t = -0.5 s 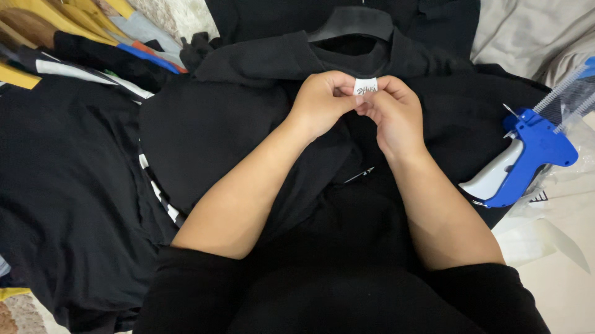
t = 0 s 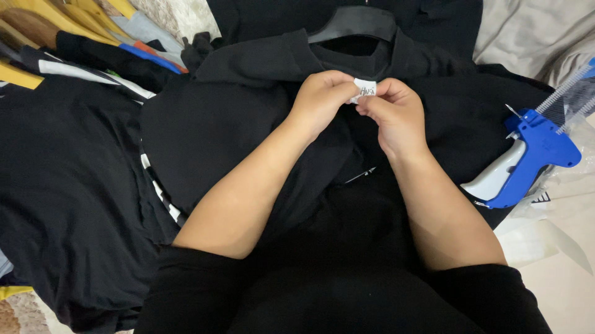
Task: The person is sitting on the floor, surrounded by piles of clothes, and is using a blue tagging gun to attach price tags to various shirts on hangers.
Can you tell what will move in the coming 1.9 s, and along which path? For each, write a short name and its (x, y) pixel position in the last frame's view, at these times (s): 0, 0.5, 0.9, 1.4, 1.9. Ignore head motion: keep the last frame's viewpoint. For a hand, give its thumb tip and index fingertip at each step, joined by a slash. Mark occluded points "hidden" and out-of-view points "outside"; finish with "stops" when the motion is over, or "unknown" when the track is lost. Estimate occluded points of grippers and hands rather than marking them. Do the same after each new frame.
left hand: (359, 94)/(363, 91) (369, 96)/(360, 94) (364, 98)/(357, 100) (356, 95)/(349, 94) (360, 91)/(350, 89)
right hand: (361, 107)/(368, 102) (363, 124)/(363, 119) outside (579, 197)/outside (552, 187)/(577, 179)

